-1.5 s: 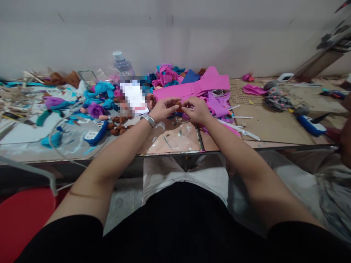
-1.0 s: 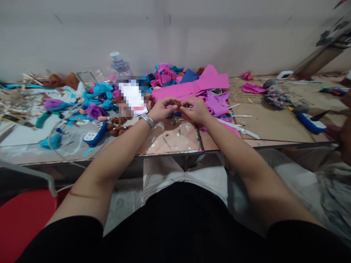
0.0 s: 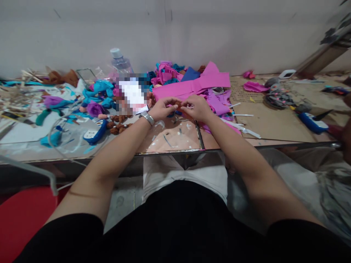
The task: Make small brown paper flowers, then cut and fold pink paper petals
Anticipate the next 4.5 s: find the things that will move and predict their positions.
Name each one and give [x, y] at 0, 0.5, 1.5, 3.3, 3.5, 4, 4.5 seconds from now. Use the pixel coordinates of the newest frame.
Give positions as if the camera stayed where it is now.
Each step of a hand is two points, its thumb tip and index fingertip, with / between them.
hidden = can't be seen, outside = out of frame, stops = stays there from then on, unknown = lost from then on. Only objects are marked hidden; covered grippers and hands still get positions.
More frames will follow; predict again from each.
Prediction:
left hand: [181, 107]/[181, 103] [181, 109]/[177, 103] [181, 106]/[180, 103] [178, 100]/[176, 103] [180, 102]/[174, 105] [178, 98]/[173, 101] [183, 108]/[180, 99]
right hand: [180, 108]/[181, 108] [180, 108]/[182, 109] [181, 107]/[182, 108] [180, 105]/[179, 98] [180, 104]/[180, 97] [181, 103]/[181, 97] [177, 108]/[178, 105]

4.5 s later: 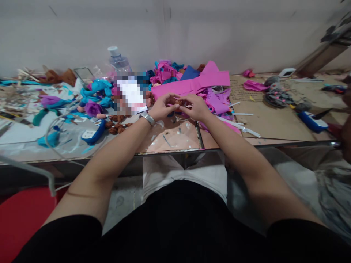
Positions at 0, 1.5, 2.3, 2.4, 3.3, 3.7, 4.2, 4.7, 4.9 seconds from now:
left hand: [183, 108]/[180, 99] [180, 104]/[179, 103] [179, 103]/[181, 100] [179, 103]/[180, 102] [178, 101]/[173, 104] [179, 102]/[170, 104] [182, 105]/[178, 97] [181, 104]/[179, 96] [177, 100]/[177, 96]
right hand: [177, 107]/[177, 104] [177, 106]/[177, 100] [177, 105]/[180, 101] [178, 106]/[177, 98] [182, 101]/[181, 95] [180, 101]/[181, 95] [177, 105]/[179, 101] stops

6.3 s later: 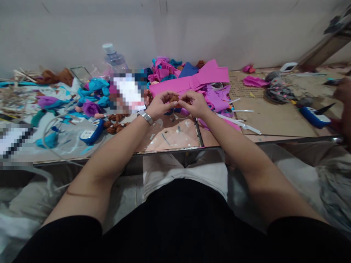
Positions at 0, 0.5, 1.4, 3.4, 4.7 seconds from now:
left hand: [179, 105]/[178, 96] [179, 105]/[178, 96] [180, 105]/[178, 97] [176, 96]/[171, 101] [179, 102]/[178, 97]
right hand: [177, 102]/[180, 103] [176, 102]/[180, 104] [175, 103]/[179, 105] [178, 97]/[178, 92] [176, 105]/[176, 97]

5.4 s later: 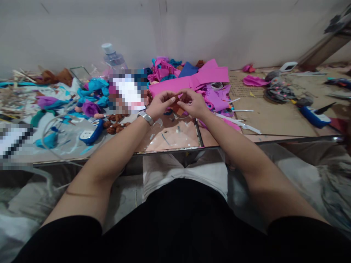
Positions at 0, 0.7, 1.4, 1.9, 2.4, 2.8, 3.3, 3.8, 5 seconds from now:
brown crepe paper strip: [178, 105] [176, 104] [178, 96] [177, 99] [177, 100] [175, 98] [176, 101] [176, 104] [176, 106]
right hand: [175, 102]/[176, 95] [176, 104]/[175, 96] [180, 94]/[181, 92] [176, 104]/[177, 96] [174, 105]/[177, 94] [175, 103]/[178, 96] [176, 102]/[177, 98] [178, 100]/[180, 101] [177, 103]/[179, 101]

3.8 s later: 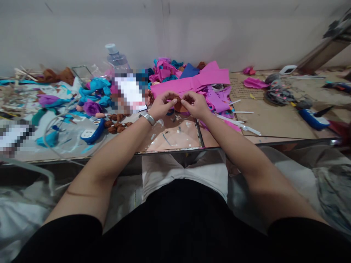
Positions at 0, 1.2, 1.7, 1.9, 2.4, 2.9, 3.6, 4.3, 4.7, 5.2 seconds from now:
brown crepe paper strip: [178, 104] [178, 107] [177, 105] [176, 106] [177, 107] [176, 106] [175, 108] [179, 97] stops
left hand: [178, 101]/[178, 97] [179, 103]/[177, 98] [176, 102]/[177, 99] [175, 102]/[176, 99] [175, 104]/[177, 98] [176, 104]/[178, 97] [177, 106]/[181, 96] [174, 96]/[172, 94] stops
right hand: [179, 100]/[181, 101] [179, 103]/[180, 102] [176, 105]/[179, 101] [177, 102]/[179, 101] [178, 101]/[179, 103] [177, 101]/[180, 104] [176, 109]/[170, 101] [182, 98]/[180, 97] stops

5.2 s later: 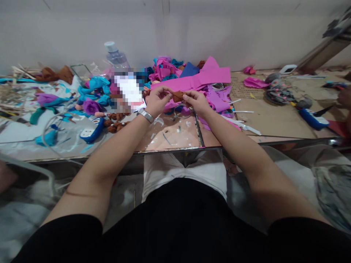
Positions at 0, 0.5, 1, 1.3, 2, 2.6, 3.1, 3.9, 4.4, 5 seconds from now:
brown crepe paper strip: [177, 96] [180, 96] [180, 96] [179, 97] [178, 97] [181, 103] [182, 102] [180, 99] [179, 100] [177, 101]
left hand: [175, 94]/[171, 92] [178, 96]/[171, 104] [181, 99]/[173, 102] [177, 92]/[170, 95] [174, 94]/[171, 91] [175, 110]/[181, 102] [177, 108]/[178, 94] [179, 107]/[180, 95] [183, 105]/[179, 98] [182, 104]/[180, 100]

